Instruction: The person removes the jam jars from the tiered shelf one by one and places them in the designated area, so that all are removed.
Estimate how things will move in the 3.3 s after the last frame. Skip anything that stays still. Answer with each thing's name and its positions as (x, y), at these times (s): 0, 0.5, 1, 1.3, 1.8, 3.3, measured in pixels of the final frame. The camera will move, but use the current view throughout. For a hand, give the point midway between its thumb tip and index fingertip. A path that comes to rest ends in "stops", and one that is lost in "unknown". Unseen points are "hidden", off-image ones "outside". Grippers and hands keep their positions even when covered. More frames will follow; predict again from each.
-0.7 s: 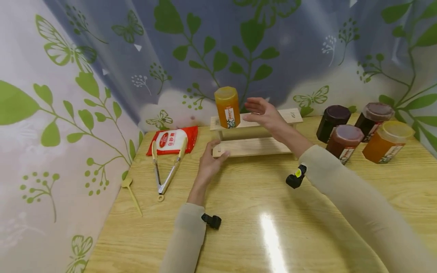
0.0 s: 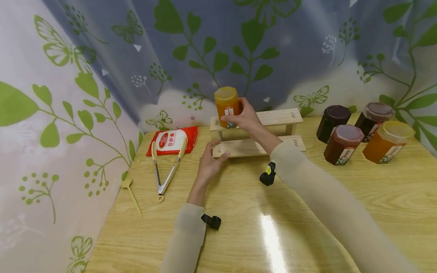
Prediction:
yellow-orange jam jar with yellow lid: (227, 107) (228, 108) (241, 116) (253, 122) (271, 139) (363, 162)
right hand: (227, 111) (226, 112) (238, 121) (249, 127) (266, 141) (353, 161)

